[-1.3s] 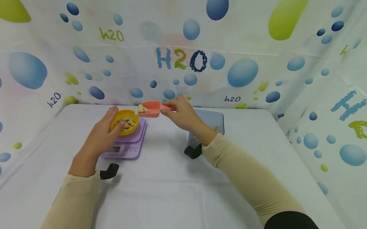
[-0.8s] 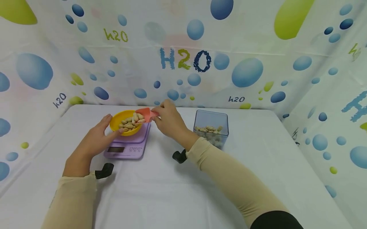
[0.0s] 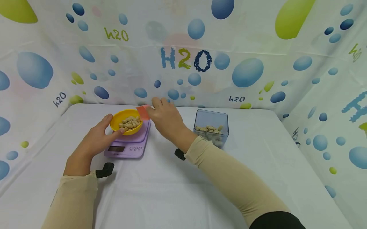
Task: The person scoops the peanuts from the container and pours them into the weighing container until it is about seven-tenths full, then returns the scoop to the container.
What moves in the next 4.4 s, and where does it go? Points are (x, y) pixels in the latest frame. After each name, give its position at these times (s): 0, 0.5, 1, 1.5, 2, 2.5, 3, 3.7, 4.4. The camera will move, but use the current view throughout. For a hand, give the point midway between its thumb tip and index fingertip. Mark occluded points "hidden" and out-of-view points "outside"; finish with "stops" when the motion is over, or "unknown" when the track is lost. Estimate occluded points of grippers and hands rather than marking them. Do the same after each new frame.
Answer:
coral plastic scoop: (144, 113) (172, 104) (216, 115) (211, 126) (206, 127) (207, 127) (208, 127) (208, 128) (213, 124)
right hand: (146, 109) (176, 103) (220, 112) (213, 124) (208, 127) (209, 127) (209, 127) (209, 127) (218, 122)

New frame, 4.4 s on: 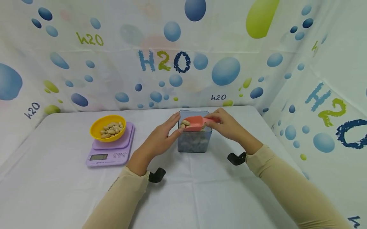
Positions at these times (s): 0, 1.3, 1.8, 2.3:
coral plastic scoop: (195, 123) (133, 116) (113, 122) (112, 123)
scoopful of peanuts: (185, 124) (121, 118) (105, 125) (106, 128)
left hand: (177, 122) (94, 127) unknown
right hand: (200, 121) (139, 115) (117, 121) (117, 119)

